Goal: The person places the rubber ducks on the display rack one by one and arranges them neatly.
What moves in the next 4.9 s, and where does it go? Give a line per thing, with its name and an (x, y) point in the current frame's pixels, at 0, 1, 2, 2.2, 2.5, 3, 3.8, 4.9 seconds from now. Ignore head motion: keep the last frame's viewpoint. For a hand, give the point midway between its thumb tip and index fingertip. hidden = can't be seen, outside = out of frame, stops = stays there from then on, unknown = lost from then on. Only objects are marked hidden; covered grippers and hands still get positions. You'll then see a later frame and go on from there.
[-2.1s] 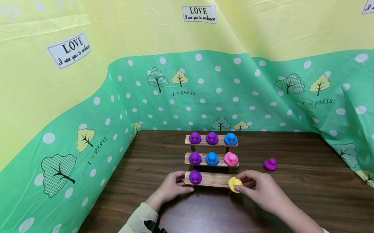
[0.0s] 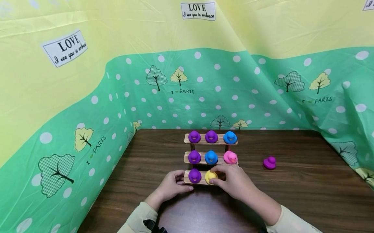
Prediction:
right hand: (215, 178) (229, 179) (281, 156) (281, 160) (281, 161) (279, 165) stops

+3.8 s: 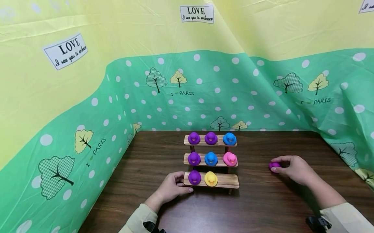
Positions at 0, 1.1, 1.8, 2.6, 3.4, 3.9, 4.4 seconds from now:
magenta-purple rubber duck: (275, 167) (272, 166) (264, 164) (256, 170) (243, 175) (236, 178) (233, 179)
right hand: (279, 167) (276, 166) (269, 165) (262, 170) (249, 177) (243, 179) (238, 180)

